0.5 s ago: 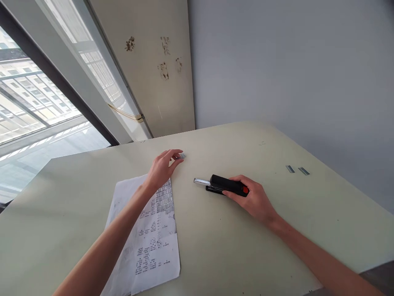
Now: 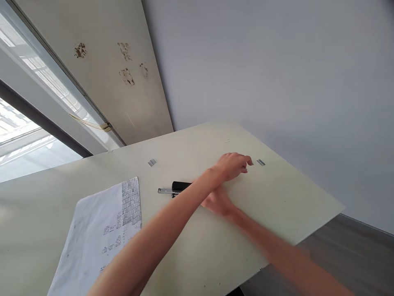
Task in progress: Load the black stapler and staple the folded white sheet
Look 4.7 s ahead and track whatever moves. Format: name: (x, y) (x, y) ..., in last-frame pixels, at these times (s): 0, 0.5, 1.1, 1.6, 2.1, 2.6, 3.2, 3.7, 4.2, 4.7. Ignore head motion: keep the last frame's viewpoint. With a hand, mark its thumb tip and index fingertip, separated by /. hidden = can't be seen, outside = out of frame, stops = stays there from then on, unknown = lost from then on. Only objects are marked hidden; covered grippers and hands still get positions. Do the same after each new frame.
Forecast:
black stapler: (181, 187) (200, 194) (188, 205) (187, 206) (185, 231) (184, 234) (176, 240) (167, 250) (165, 253) (164, 254)
folded white printed sheet: (105, 234) (105, 234) (105, 234) (97, 255) outside (125, 287) (128, 285) (132, 282) (136, 280) (137, 281)
silver staple strip: (197, 172) (247, 177) stops
left hand: (244, 168)/(250, 168) (202, 179)/(205, 175) (176, 229)/(174, 203) (138, 256)/(133, 225) outside outside outside/(154, 271) outside/(169, 264) outside/(172, 263) outside/(172, 263)
right hand: (195, 194)/(190, 185) (188, 202)/(187, 194) (185, 212)/(187, 202) (185, 213)/(186, 204) (184, 239)/(185, 229) (182, 245)/(182, 232) (167, 220)/(168, 216) (147, 225)/(152, 216) (145, 229)/(150, 217) (145, 229)/(150, 218)

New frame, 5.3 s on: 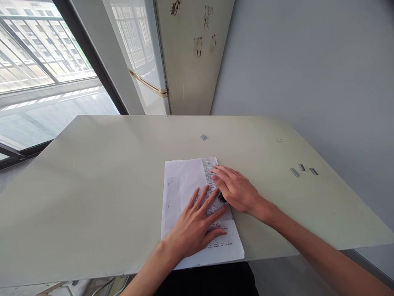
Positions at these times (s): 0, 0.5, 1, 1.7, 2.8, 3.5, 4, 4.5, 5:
black stapler: (223, 197) (224, 197) (232, 196) (231, 199) (231, 203) (263, 203) (268, 196) (270, 199) (265, 201)
right hand: (214, 177)/(207, 173) (216, 176)/(209, 173) (226, 181)/(218, 177) (232, 187)/(223, 180) (218, 181)/(212, 178) (265, 211)/(259, 199) (266, 205)/(260, 194) (264, 206)/(262, 197) (258, 209)/(256, 198)

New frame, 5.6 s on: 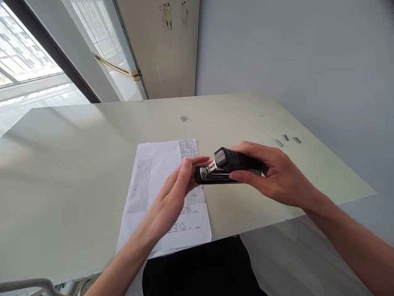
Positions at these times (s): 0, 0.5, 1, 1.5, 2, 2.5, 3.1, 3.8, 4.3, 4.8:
black stapler: (232, 166) (234, 160) (221, 167) (214, 168) (200, 178) (196, 179) (196, 180) (217, 167) (215, 166) (214, 161)
folded white printed sheet: (166, 193) (164, 193) (163, 191) (158, 192) (146, 197) (140, 195) (137, 193) (129, 170) stops
left hand: (191, 163)/(208, 160) (173, 237)/(185, 206) (164, 232)/(193, 205) (196, 224)/(201, 192) (200, 215)/(205, 188) (200, 214)/(205, 189) (199, 212)/(202, 187) (197, 180)/(194, 169) (203, 173)/(199, 170) (184, 171)/(182, 170)
right hand: (227, 175)/(225, 166) (229, 165)/(227, 162) (216, 171)/(213, 166) (207, 143)/(202, 152) (183, 156)/(186, 151) (182, 161)/(183, 154) (182, 163)/(181, 155) (215, 172)/(212, 168) (231, 154)/(220, 156) (217, 163)/(216, 158)

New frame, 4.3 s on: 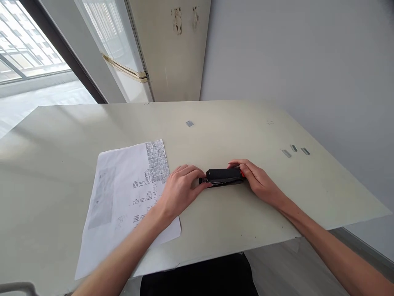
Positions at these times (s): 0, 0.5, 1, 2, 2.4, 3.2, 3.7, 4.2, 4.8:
black stapler: (223, 177) (222, 171) (218, 152) (185, 134) (223, 155) stops
silver staple strip: (189, 125) (189, 125) (189, 125) (189, 125) (189, 125) (180, 130) (166, 137) (187, 158) (188, 159)
left hand: (210, 184)/(206, 180) (190, 181)/(187, 180) (172, 182)/(169, 156) (175, 180)/(173, 157) (179, 130)/(176, 124) (186, 129)/(181, 127) (168, 125)/(172, 135) (194, 156)/(192, 156) (193, 155)/(191, 157)
right hand: (242, 165)/(228, 166) (226, 174)/(224, 168) (221, 155)/(221, 149) (193, 140)/(192, 133) (230, 157)/(226, 151) (231, 159)/(228, 154) stops

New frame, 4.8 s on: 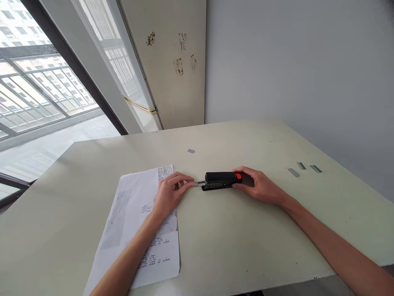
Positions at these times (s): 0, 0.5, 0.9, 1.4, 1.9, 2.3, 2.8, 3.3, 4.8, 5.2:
black stapler: (227, 180) (227, 180) (227, 182) (226, 184) (226, 186) (226, 185) (225, 188) (227, 188) (211, 195) (209, 197)
folded white printed sheet: (139, 223) (139, 223) (139, 223) (139, 223) (143, 225) (143, 226) (165, 220) (177, 218) (179, 218) (180, 217)
silver staple strip: (194, 183) (194, 184) (199, 192) hidden hidden hidden hidden hidden hidden hidden
left hand: (196, 181)/(195, 182) (198, 186)/(197, 184) (194, 197)/(194, 195) (211, 191)/(206, 187) (163, 181)/(159, 173) (149, 172)/(146, 172) (163, 168)/(163, 172) (170, 164)/(169, 164) (209, 232)/(214, 206) (210, 231)/(214, 205)
right hand: (233, 185)/(231, 177) (233, 185)/(230, 177) (234, 183)/(228, 175) (232, 185)/(228, 177) (232, 186)/(227, 177) (232, 187)/(228, 178) (233, 189)/(227, 180) (232, 192)/(226, 181) (192, 173)/(192, 176) (191, 175)/(191, 175)

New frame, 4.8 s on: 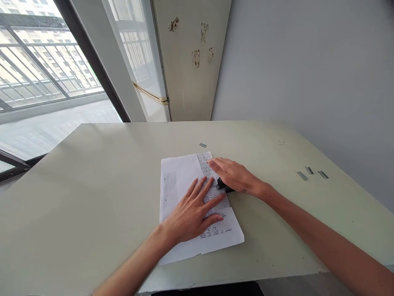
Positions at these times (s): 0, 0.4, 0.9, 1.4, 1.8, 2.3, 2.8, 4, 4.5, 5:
black stapler: (226, 186) (224, 187) (224, 187) (236, 181) (226, 187) (237, 195) (238, 193) (219, 214) (237, 207) (237, 207)
folded white printed sheet: (196, 204) (196, 203) (196, 204) (197, 203) (176, 209) (176, 210) (176, 211) (157, 205) (196, 228) (270, 200)
left hand: (222, 220)/(228, 196) (223, 219)/(227, 196) (225, 220)/(227, 196) (224, 217)/(226, 194) (203, 224)/(210, 202) (199, 220)/(206, 193) (178, 246)/(183, 212) (148, 257)/(159, 225) unknown
right hand: (210, 162)/(206, 166) (208, 165)/(204, 166) (207, 166)/(206, 166) (206, 172)/(203, 163) (227, 179)/(222, 183) (246, 186)/(238, 194) (255, 184)/(243, 189) (232, 197)/(222, 208) (208, 190)/(204, 180) (272, 164)/(266, 161)

